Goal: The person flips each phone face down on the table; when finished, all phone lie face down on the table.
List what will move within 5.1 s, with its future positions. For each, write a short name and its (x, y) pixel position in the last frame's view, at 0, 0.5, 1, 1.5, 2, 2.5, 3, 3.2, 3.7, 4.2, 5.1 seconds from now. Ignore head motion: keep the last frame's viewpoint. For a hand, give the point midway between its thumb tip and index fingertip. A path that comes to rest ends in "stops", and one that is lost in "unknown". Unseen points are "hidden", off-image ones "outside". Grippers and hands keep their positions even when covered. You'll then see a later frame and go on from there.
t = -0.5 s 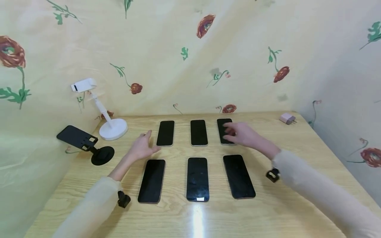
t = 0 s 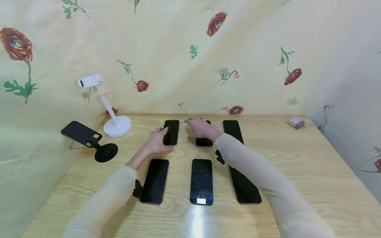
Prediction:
left hand: (177, 137) (179, 137) (179, 138) (179, 138) (177, 136) (176, 134) (175, 133) (174, 132) (172, 132) (170, 132) (168, 133)
right hand: (193, 129) (185, 129) (184, 129) (183, 130) (182, 127) (178, 127) (176, 125) (174, 126) (173, 124) (170, 126) (170, 130)

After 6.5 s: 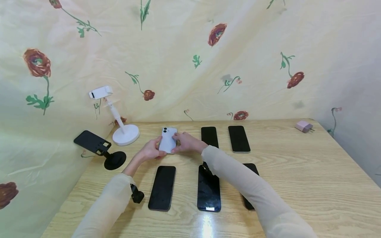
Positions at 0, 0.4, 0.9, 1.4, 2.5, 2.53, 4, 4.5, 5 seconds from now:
left hand: (170, 144) (171, 144) (171, 144) (170, 145) (175, 146) (177, 146) (214, 143) stops
right hand: (177, 144) (177, 144) (177, 144) (177, 144) (204, 133) (207, 132) (222, 138) stops

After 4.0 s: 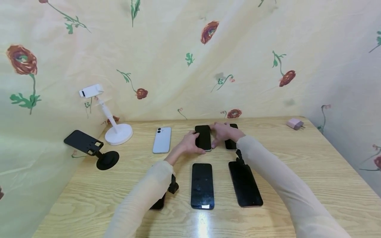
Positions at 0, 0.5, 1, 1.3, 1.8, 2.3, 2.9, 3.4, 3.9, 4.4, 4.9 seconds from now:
white smartphone: (203, 138) (203, 137) (203, 137) (203, 136) (202, 134) (201, 133) (201, 132) (199, 131) (198, 132) (196, 133) (195, 133)
left hand: (208, 141) (208, 141) (207, 141) (208, 141) (209, 139) (207, 138) (206, 137) (204, 136) (204, 133) stops
right hand: (216, 136) (215, 135) (216, 135) (216, 134) (215, 131) (213, 129) (210, 128) (207, 128) (205, 129) stops

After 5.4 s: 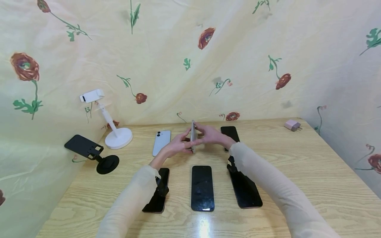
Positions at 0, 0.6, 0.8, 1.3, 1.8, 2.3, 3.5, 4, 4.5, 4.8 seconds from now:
left hand: (200, 135) (198, 135) (198, 135) (195, 138) (196, 140) (197, 143) (196, 145) (196, 147) (221, 141) (231, 140)
right hand: (198, 132) (199, 134) (199, 135) (200, 138) (201, 141) (202, 141) (202, 144) (210, 142) (241, 131) (248, 138)

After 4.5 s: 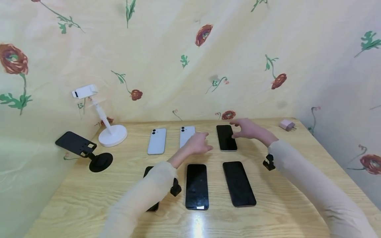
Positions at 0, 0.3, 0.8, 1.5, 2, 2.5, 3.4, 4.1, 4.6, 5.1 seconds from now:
left hand: (217, 140) (227, 139) (233, 141) (234, 143) (234, 143) (233, 143) (234, 143) (235, 139) (233, 137) (232, 135)
right hand: (237, 130) (244, 138) (242, 140) (242, 141) (241, 141) (233, 133) (244, 129) (240, 130) (236, 129) (231, 130)

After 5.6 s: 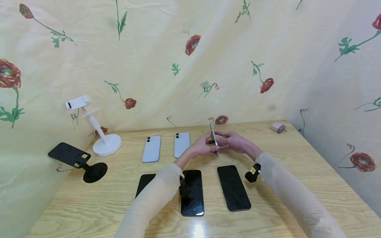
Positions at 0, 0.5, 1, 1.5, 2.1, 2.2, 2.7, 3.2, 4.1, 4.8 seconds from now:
left hand: (222, 138) (221, 139) (219, 139) (216, 139) (213, 143) (214, 145) (215, 151) (215, 152) (212, 154) (154, 191)
right hand: (221, 135) (220, 136) (219, 137) (218, 139) (219, 142) (219, 143) (220, 144) (220, 145) (221, 145) (206, 155)

